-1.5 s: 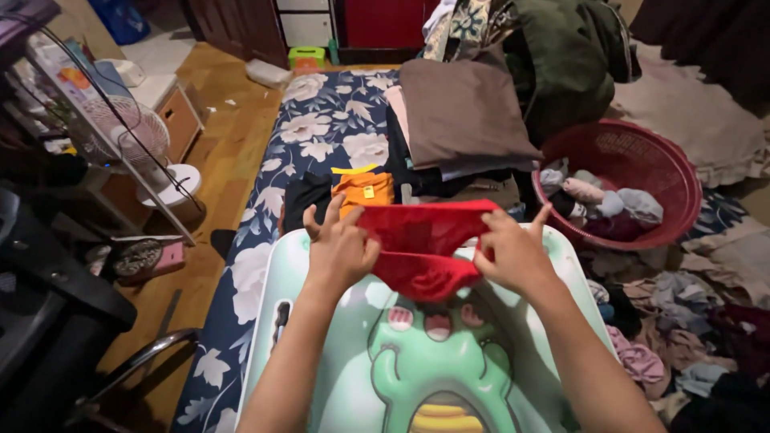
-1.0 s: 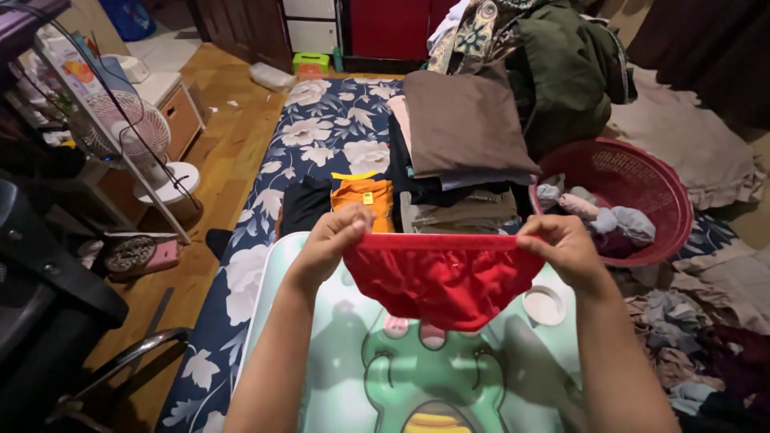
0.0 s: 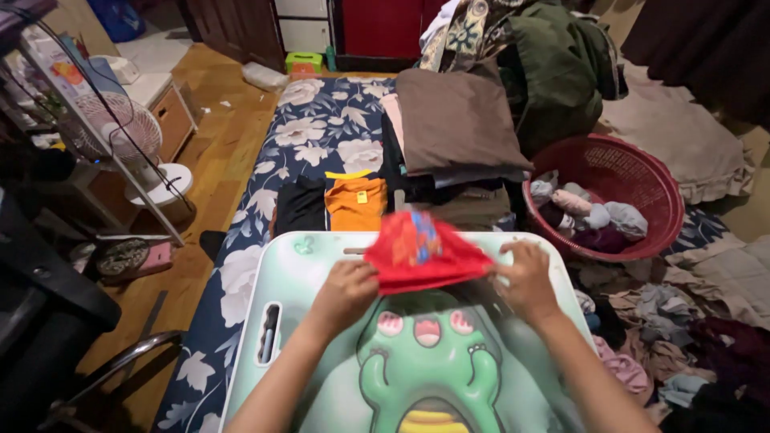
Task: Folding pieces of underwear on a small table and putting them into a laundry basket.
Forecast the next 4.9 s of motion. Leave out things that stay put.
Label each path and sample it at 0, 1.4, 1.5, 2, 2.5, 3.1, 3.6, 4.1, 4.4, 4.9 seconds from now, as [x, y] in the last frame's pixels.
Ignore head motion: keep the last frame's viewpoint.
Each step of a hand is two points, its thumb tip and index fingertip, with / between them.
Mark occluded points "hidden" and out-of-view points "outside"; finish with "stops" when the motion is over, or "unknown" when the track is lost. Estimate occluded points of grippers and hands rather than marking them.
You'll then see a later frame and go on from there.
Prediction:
red underwear with blue print: [423, 255] [425, 268] [425, 270] [427, 279] [424, 273] [433, 268] [454, 258] [433, 268] [438, 289] [440, 279]
left hand: [376, 290]/[373, 288] [387, 291]/[378, 274] [394, 295]/[378, 272] [366, 277]/[365, 268] [369, 264]/[369, 248] [431, 291]/[418, 253] [451, 281]/[426, 252] [429, 266]/[428, 247] [421, 303]/[434, 280] [434, 283]/[423, 287]
right hand: [493, 281]/[491, 271] [471, 290]/[470, 270] [465, 287]/[470, 269] [487, 292]/[486, 279] [471, 261]/[475, 253] [466, 288]/[465, 247] [463, 256]/[438, 248] [463, 292]/[470, 233] [456, 303]/[444, 288] [452, 287]/[454, 283]

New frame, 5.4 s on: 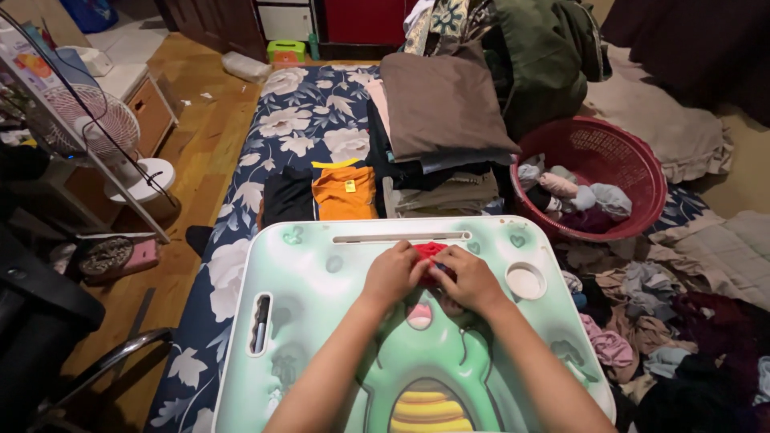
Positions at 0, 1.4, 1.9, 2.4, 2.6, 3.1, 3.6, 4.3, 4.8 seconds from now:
red underwear with blue print: [430, 255] [440, 251] [437, 264] [442, 254] [445, 267] [414, 256] [425, 255] [449, 262] [460, 261]
left hand: [426, 262]/[416, 264] [430, 255]/[420, 252] [428, 250]/[437, 257] [442, 244]/[437, 232] [430, 238]/[434, 250] [382, 237]/[408, 246] [395, 224]/[425, 233] [431, 236]/[428, 242] [439, 230]/[428, 214]
right hand: [435, 272]/[434, 260] [438, 256]/[446, 254] [461, 248]/[442, 244] [456, 237]/[445, 241] [455, 240]/[441, 243] [438, 263]/[449, 259] [456, 252]/[442, 250] [472, 238]/[486, 227] [476, 241]/[470, 232]

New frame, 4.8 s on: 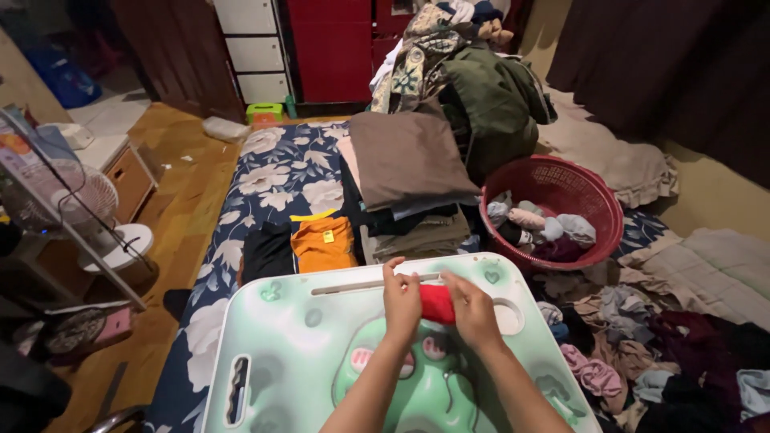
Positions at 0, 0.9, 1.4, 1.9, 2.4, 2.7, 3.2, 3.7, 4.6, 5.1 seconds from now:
red underwear with blue print: [437, 303] [544, 229] [558, 216] stops
dark purple underwear: hidden hidden hidden hidden [642, 344] [640, 324] [645, 249] [378, 283] [388, 283] [395, 284]
left hand: [415, 274]/[403, 259] [524, 254]/[517, 244] [550, 275]/[543, 266] [606, 325]/[614, 332] [625, 338]/[628, 341] [616, 334]/[604, 321] [583, 276]/[583, 255] [336, 247]/[326, 232] [369, 285]/[363, 288] [303, 278]/[301, 264]
right hand: [449, 283]/[444, 275] [549, 235]/[562, 232] [556, 276]/[555, 269] [610, 337]/[602, 330] [637, 346]/[657, 335] [640, 321]/[644, 323] [767, 189]/[747, 173] [450, 239]/[448, 230] [405, 296]/[409, 286] [483, 268]/[489, 259]

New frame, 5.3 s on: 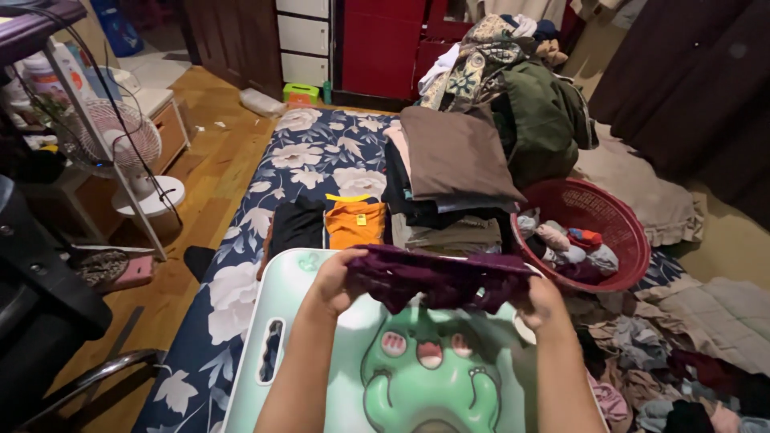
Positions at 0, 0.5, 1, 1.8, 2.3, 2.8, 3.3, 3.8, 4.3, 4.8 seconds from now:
dark purple underwear: [438, 277] [429, 279] [438, 271] [438, 282] [430, 283] [406, 322] [383, 312] [409, 229] [450, 265] [452, 269]
left hand: [362, 254]/[377, 252] [319, 231]/[335, 206] [340, 259]/[354, 255] [347, 252]/[355, 253] [370, 262]/[370, 255] [355, 257]/[341, 260] [411, 184]/[394, 192] [446, 140]/[426, 147] [335, 229]/[316, 224] [336, 228]/[323, 213]
right hand: [526, 270]/[517, 262] [531, 268]/[516, 273] [539, 256]/[516, 249] [527, 275]/[530, 268] [536, 260]/[529, 269] [505, 303]/[510, 321] [410, 309]/[402, 298] [404, 278]/[419, 239] [573, 238]/[571, 251] [568, 249]/[576, 255]

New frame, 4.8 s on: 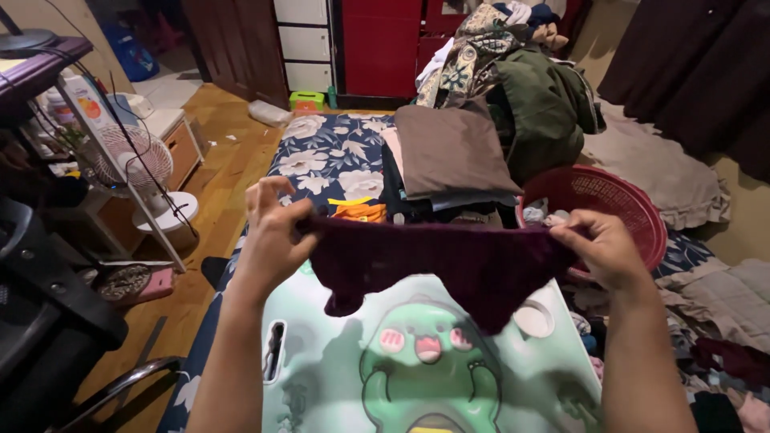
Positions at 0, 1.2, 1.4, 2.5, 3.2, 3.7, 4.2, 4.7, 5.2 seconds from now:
dark purple underwear: [438, 259] [452, 273] [459, 262] [439, 292] [444, 284] [446, 278] [446, 280] [443, 286] [453, 285]
left hand: [322, 225]/[309, 212] [470, 252]/[470, 245] [445, 240]/[416, 204] [422, 361]/[427, 317] [444, 330]/[440, 302] [439, 306]/[437, 291] [442, 300]/[436, 293] [431, 278]/[421, 285] [447, 280]/[440, 276]
right hand: [558, 234]/[566, 240] [469, 227]/[471, 219] [480, 230]/[475, 223] [459, 344]/[435, 328] [450, 304]/[463, 290] [450, 319]/[450, 289] [458, 290]/[469, 290] [451, 302]/[453, 276] [461, 282]/[462, 278]

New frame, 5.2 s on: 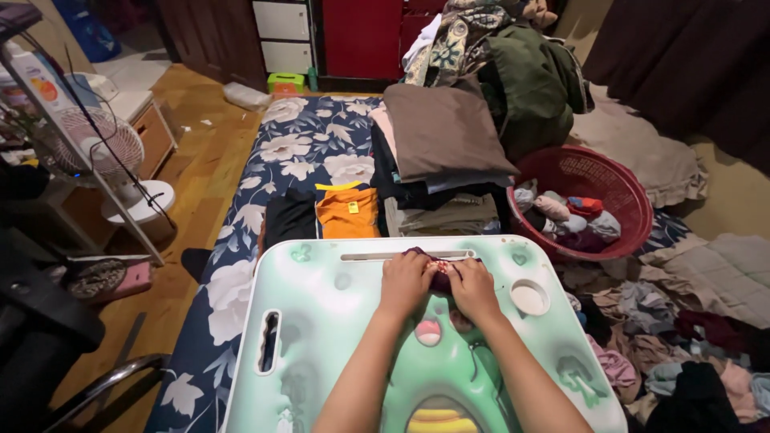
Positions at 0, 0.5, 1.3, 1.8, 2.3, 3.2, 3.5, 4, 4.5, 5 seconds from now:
dark purple underwear: [442, 272] [446, 287] [429, 265] [441, 267] [453, 306] [417, 281] [412, 278] [415, 270] [419, 267] [410, 275]
left hand: [436, 268]/[429, 264] [439, 265]/[425, 255] [426, 269]/[432, 259] [437, 278]/[436, 258] [449, 281]/[464, 282] [408, 272]/[421, 252] [410, 274]/[414, 257] [412, 266]/[412, 256] [427, 274]/[422, 260] [420, 282]/[407, 278]
right hand: [450, 269]/[451, 265] [448, 283]/[446, 271] [453, 280]/[451, 267] [448, 274]/[451, 263] [470, 251]/[463, 260] [433, 313]/[441, 289] [445, 329]/[449, 312] [441, 313]/[452, 314] [437, 321]/[428, 305] [429, 321]/[435, 299]

